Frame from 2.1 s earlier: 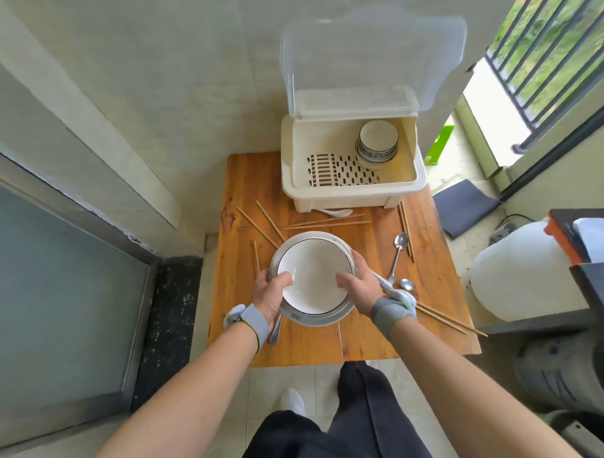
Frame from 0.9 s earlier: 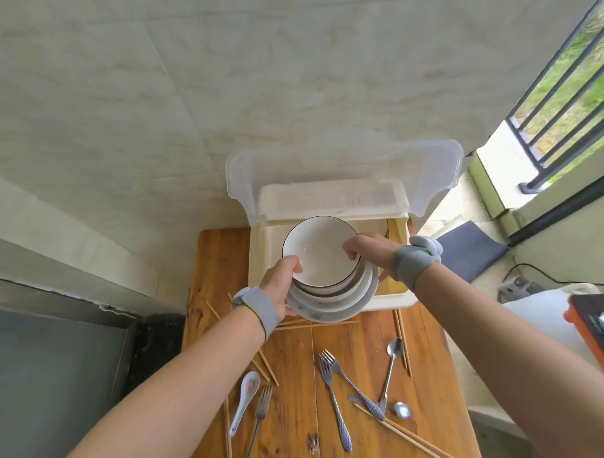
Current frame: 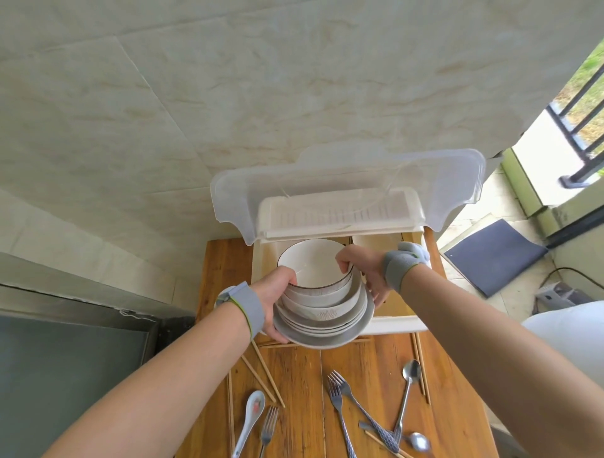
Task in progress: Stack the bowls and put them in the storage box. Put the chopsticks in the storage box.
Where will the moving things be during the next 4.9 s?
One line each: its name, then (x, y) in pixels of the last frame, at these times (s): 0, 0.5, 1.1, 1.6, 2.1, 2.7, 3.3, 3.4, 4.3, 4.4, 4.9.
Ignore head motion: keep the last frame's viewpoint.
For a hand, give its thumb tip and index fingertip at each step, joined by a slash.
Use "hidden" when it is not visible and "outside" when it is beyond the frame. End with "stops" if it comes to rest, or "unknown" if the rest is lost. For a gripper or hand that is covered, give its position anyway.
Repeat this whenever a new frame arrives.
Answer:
stack of white bowls and plates: (319, 291) (318, 284) (318, 278) (315, 276) (318, 279) (313, 272) (312, 267) stops
pair of wooden chopsticks: (231, 420) (231, 420) (231, 420) (231, 420) (231, 420) (231, 420) (231, 420) (231, 420) (231, 420) (231, 420) (225, 432)
pair of wooden chopsticks: (259, 365) (259, 365) (259, 365) (259, 365) (259, 365) (259, 365) (259, 365) (259, 365) (259, 365) (259, 365) (233, 353)
left hand: (299, 289)/(292, 296) (300, 280)/(292, 286) (298, 269)/(299, 281) (301, 270)/(296, 272) (302, 275)/(293, 277) (299, 273)/(298, 272) (295, 246)/(290, 259) (286, 265)/(289, 269) (214, 430)/(211, 422) (220, 423)/(213, 418) (233, 424)/(226, 423)
right hand: (349, 277)/(345, 281) (345, 269)/(348, 272) (341, 264)/(345, 269) (332, 262)/(336, 266) (356, 270)/(355, 271) (352, 288)/(339, 280) (347, 278)/(345, 280) (347, 278)/(343, 271) (283, 412)/(281, 405) (276, 399)/(274, 397) (262, 383)/(270, 389)

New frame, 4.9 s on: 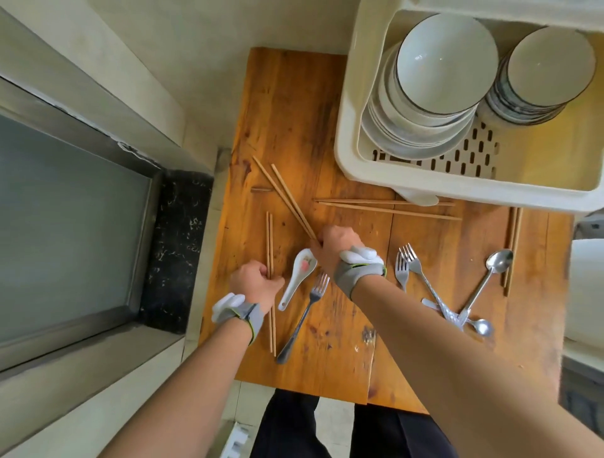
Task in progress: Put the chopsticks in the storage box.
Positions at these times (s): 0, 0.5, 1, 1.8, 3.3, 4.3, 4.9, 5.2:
pair of wooden chopsticks: (271, 282) (245, 227) (312, 117) (510, 36) (460, 156) stops
pair of wooden chopsticks: (287, 200) (308, 169) (443, 145) (424, 168) hidden hidden hidden hidden
pair of wooden chopsticks: (387, 207) (387, 207) (387, 207) (387, 207) (387, 207) (393, 207) (390, 237) (382, 243)
pair of wooden chopsticks: (580, 297) (580, 297) (580, 297) (580, 297) (515, 371) (455, 320) (459, 304) (467, 294)
left hand: (277, 277)/(267, 274) (254, 222)/(246, 222) (322, 118)/(313, 112) (495, 56)/(486, 42) (384, 300)/(386, 285) (365, 229)/(377, 193) (362, 242)/(365, 233) (343, 255)/(351, 247)
right hand: (317, 241)/(324, 249) (358, 217)/(366, 223) (514, 169)/(507, 171) (485, 168)/(462, 156) (493, 365)/(488, 348) (450, 325)/(450, 315) (461, 308)/(461, 301) (473, 302)/(470, 293)

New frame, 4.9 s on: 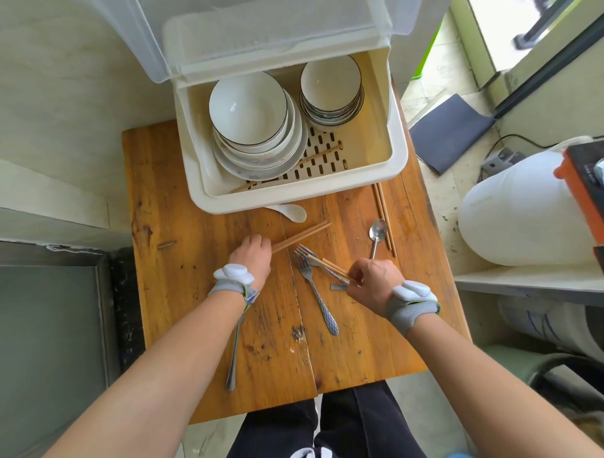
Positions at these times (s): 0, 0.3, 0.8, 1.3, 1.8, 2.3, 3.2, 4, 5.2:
pair of wooden chopsticks: (281, 245) (260, 256) (218, 238) (220, 229) (253, 148) (277, 170) (303, 176) stops
pair of wooden chopsticks: (354, 279) (343, 268) (270, 137) (281, 180) (304, 178) stops
pair of wooden chopsticks: (384, 220) (384, 220) (384, 220) (384, 220) (384, 220) (384, 220) (381, 206) (382, 220) (418, 196)
left hand: (259, 258)/(261, 249) (234, 276)/(239, 267) (196, 268)/(200, 254) (197, 261)/(201, 246) (221, 165)/(226, 155) (253, 170)/(264, 165) (312, 248)/(317, 223) (319, 256)/(317, 243) (309, 237)/(309, 225)
right hand: (350, 282)/(351, 276) (339, 275)/(338, 269) (277, 148)/(273, 139) (285, 174)/(283, 166) (340, 165)/(350, 166) (347, 163)/(354, 158) (383, 223)/(390, 223) (375, 212)/(378, 220) (401, 207)/(413, 207)

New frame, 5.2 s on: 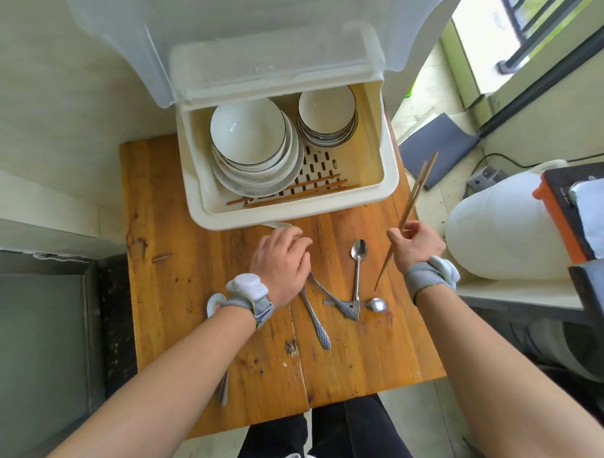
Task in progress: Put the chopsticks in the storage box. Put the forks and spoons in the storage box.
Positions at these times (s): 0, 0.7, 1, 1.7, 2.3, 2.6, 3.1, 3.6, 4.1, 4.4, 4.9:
pair of wooden chopsticks: (408, 217) (276, 179) (275, 192) (283, 196) hidden hidden hidden hidden hidden hidden hidden
cream plastic storage box: (285, 144) (285, 144) (285, 144) (285, 144) (285, 144) (285, 144) (285, 144) (285, 144) (290, 136) (272, 138) (237, 142)
large translucent box lid: (264, 36) (264, 36) (264, 36) (264, 36) (264, 36) outside (296, 126) (292, 145) (290, 145) (273, 147) (239, 151)
left hand: (304, 254)/(305, 243) (242, 252)/(233, 207) (238, 256)/(234, 207) (173, 167)/(159, 142) (169, 147)/(151, 113) (147, 142)/(126, 108) (185, 147)/(162, 120) (207, 166)/(180, 148) (209, 126)/(182, 125) (181, 133)/(174, 128) (194, 146)/(119, 104)
right hand: (392, 227)/(403, 226) (304, 178)/(300, 178) (298, 183)/(297, 180) (321, 215)/(310, 186) (332, 81)/outside (337, 48)/(348, 5) (336, 177)/(353, 115) (340, 169)/(348, 135) (353, 99)/(386, 100) (327, 109)/(358, 104) (278, 112)/(301, 51)

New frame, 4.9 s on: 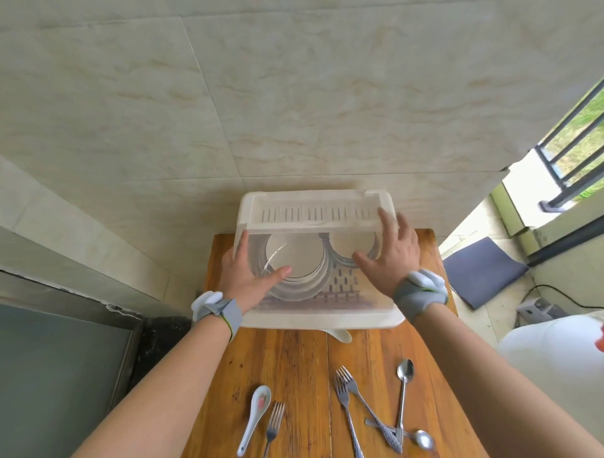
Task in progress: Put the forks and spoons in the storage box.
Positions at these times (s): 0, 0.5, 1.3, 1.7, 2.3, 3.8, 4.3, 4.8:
small clear compartment lid: (316, 210) (310, 208) (311, 177) stops
metal fork with patterned handle: (349, 418) (349, 418) (349, 418) (349, 418) (349, 418) (261, 324) (250, 245) (285, 208)
metal fork with patterned handle: (369, 410) (369, 410) (369, 410) (369, 410) (369, 410) (345, 309) (321, 210) (329, 217)
left hand: (292, 268)/(246, 229) (290, 266)/(245, 228) (290, 266)/(245, 228) (289, 265)/(244, 227) (307, 365)/(309, 332) (261, 323)/(247, 301) (244, 237)/(226, 230) (257, 192)/(243, 191)
right hand: (357, 251)/(379, 212) (309, 220)/(310, 200) (338, 174)/(320, 159) (332, 198)/(329, 176) (396, 357)/(401, 328) (363, 327)/(363, 318) (343, 207)/(339, 206) (341, 189)/(332, 201)

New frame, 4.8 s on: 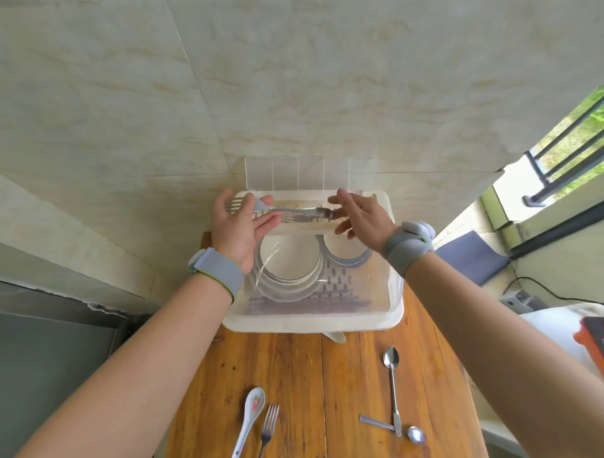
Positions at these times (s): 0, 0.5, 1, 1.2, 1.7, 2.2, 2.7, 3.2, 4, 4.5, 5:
metal fork with patterned handle: (280, 209) (315, 205) (327, 216) (328, 216) (326, 216) (326, 216) (326, 216) (326, 216) (326, 216) hidden hidden
metal fork: (267, 433) (267, 433) (267, 433) (267, 433) (267, 433) (267, 433) (270, 419) (288, 413) (297, 288) (299, 209) (312, 211)
long metal spoon: (394, 390) (394, 390) (394, 390) (394, 390) (394, 390) (394, 390) (394, 390) (377, 390) (359, 327) (377, 225) (377, 217)
left hand: (251, 194)/(236, 191) (283, 209)/(274, 203) (281, 208)/(287, 204) (278, 211)/(285, 208) (290, 271)/(292, 270) (282, 419)/(277, 401) outside/(279, 440) (295, 412)/(287, 380) (256, 319)/(263, 315) (279, 207)/(280, 203) (301, 197)/(293, 200)
right hand: (339, 191)/(329, 203) (361, 202)/(356, 199) (373, 215)/(370, 216) (373, 216)/(369, 216) (382, 275)/(372, 261) (391, 420)/(392, 388) (391, 405)/(405, 393) (373, 404)/(380, 412) (370, 342)/(368, 336) (385, 243)/(382, 237) (384, 234)/(381, 229)

